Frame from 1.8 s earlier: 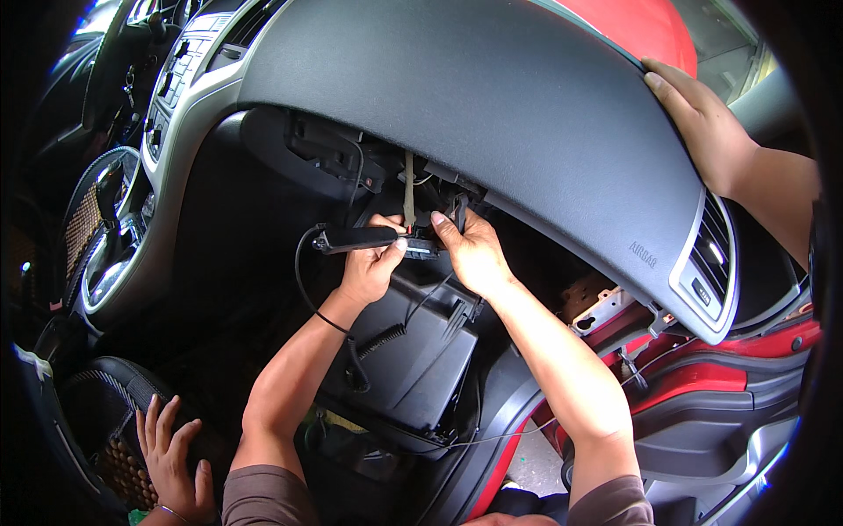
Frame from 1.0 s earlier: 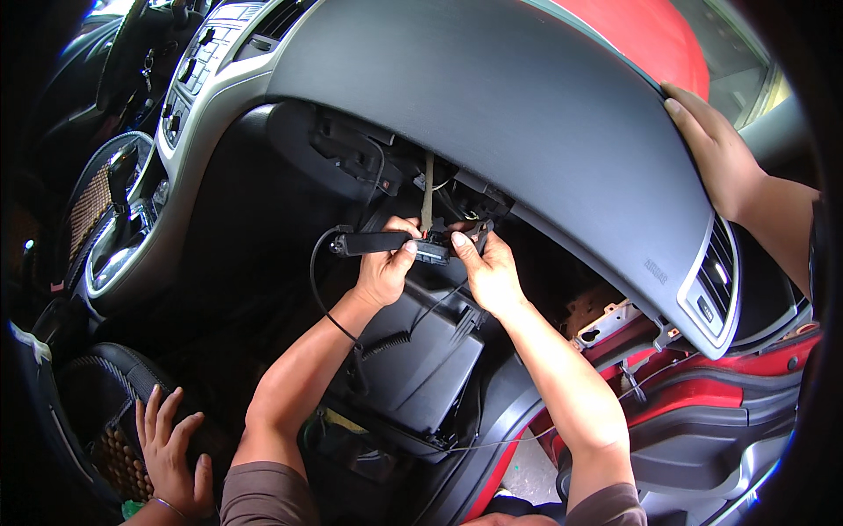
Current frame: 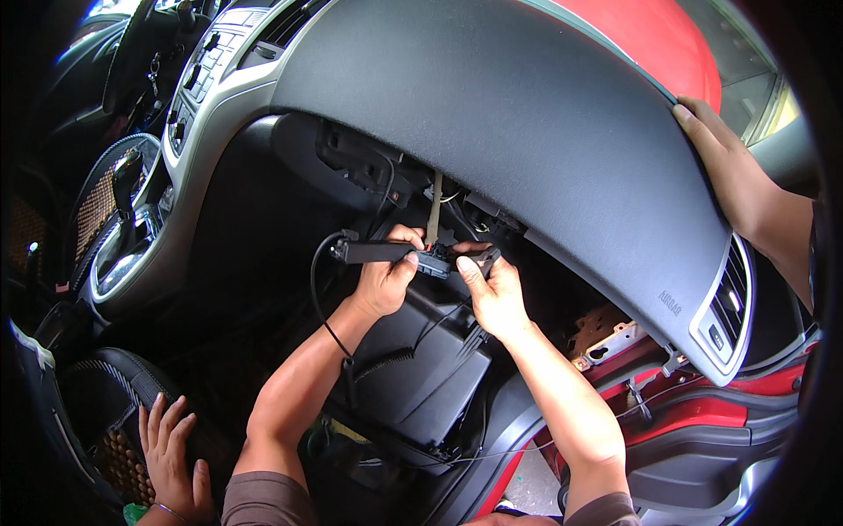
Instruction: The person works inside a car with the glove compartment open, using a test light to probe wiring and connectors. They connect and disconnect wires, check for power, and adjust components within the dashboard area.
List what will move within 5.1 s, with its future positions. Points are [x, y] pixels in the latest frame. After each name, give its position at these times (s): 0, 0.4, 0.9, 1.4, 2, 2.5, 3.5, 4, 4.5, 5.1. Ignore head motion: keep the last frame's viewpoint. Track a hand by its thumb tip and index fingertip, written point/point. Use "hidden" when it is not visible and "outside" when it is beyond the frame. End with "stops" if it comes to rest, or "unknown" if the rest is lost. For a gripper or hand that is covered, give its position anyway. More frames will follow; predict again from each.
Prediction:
black test light with coiled cord: [375, 251] [382, 248] [414, 260] [483, 249] [491, 261] [498, 254] [485, 252] [459, 260] [423, 240] [418, 243]
left hand: [416, 255]/[418, 248] [423, 253]/[422, 249] [446, 274]/[446, 254] [437, 262]/[428, 227] [439, 262]/[428, 227] [439, 260]/[428, 229] [441, 262]/[447, 235] [452, 265]/[450, 232] [436, 251]/[435, 241] [436, 255]/[436, 243]
right hand: [458, 261]/[457, 251] [473, 255]/[470, 245] [399, 280]/[406, 243] [468, 261]/[473, 240] [485, 273]/[494, 247] [501, 262]/[503, 241] [470, 268]/[479, 243] [435, 273]/[449, 244] [513, 239]/[495, 249] [463, 232]/[461, 238]

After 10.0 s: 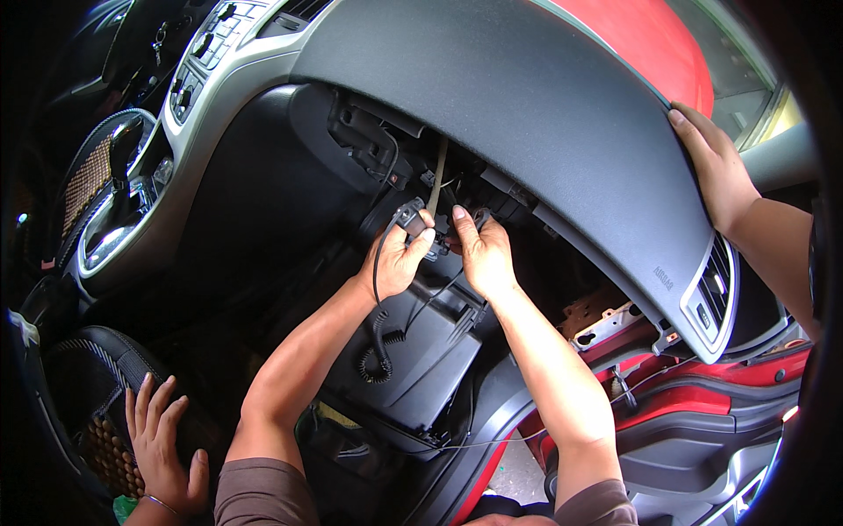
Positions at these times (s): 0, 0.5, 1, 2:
black test light with coiled cord: [411, 217] [410, 215] [399, 197] [459, 250]
black wiring harness connector: [436, 246] [435, 248] [431, 255] [424, 219]
left hand: [430, 233]/[430, 226] [431, 232]/[431, 225] [425, 221]/[431, 219] [442, 246]/[443, 222]
right hand: [454, 211]/[454, 227] [458, 208]/[455, 225] [455, 204]/[455, 226] [501, 266]/[474, 275]

